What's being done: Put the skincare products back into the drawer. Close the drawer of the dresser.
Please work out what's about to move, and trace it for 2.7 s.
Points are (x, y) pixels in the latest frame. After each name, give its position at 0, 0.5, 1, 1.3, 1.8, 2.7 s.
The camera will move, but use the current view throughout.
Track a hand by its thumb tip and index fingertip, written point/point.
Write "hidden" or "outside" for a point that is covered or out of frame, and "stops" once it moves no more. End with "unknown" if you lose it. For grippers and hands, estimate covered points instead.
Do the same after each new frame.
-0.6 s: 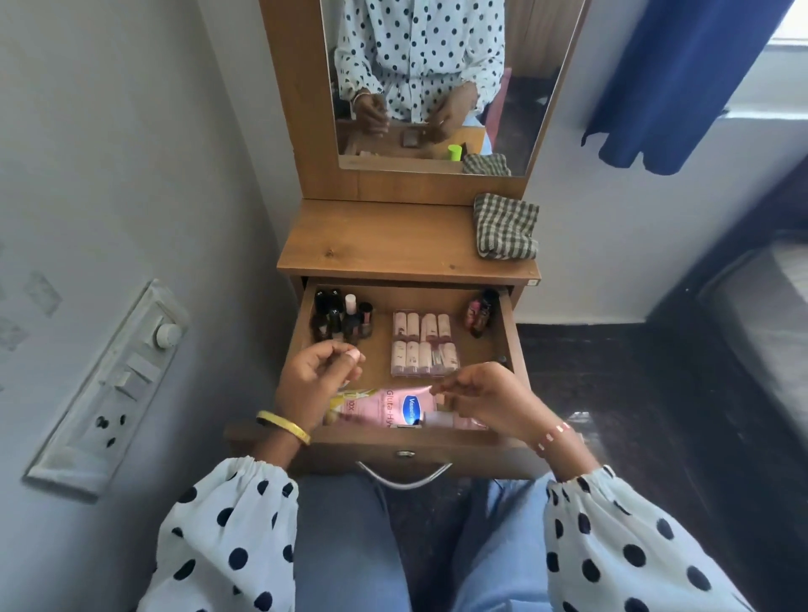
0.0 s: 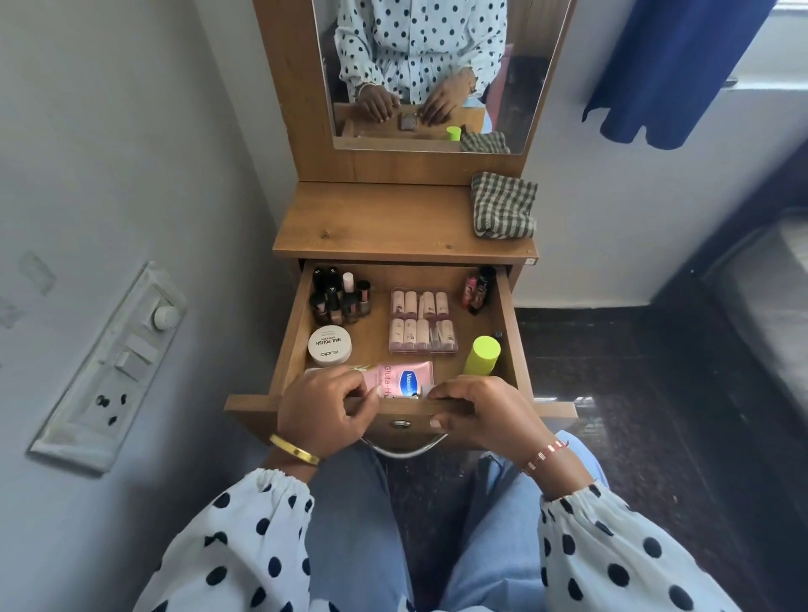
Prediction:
wooden dresser drawer with metal handle: (401, 424) (402, 381) (401, 375) (402, 375) (405, 339) (405, 280)
left hand: (380, 387)/(360, 398) (381, 347)/(365, 353) (356, 365)/(349, 361) (340, 363)/(350, 374) (348, 320)/(369, 339) (370, 268)/(385, 278)
right hand: (430, 416)/(421, 390) (430, 369)/(426, 346) (444, 361)/(444, 370) (486, 355)/(471, 365) (480, 316)/(466, 329) (455, 278)/(456, 267)

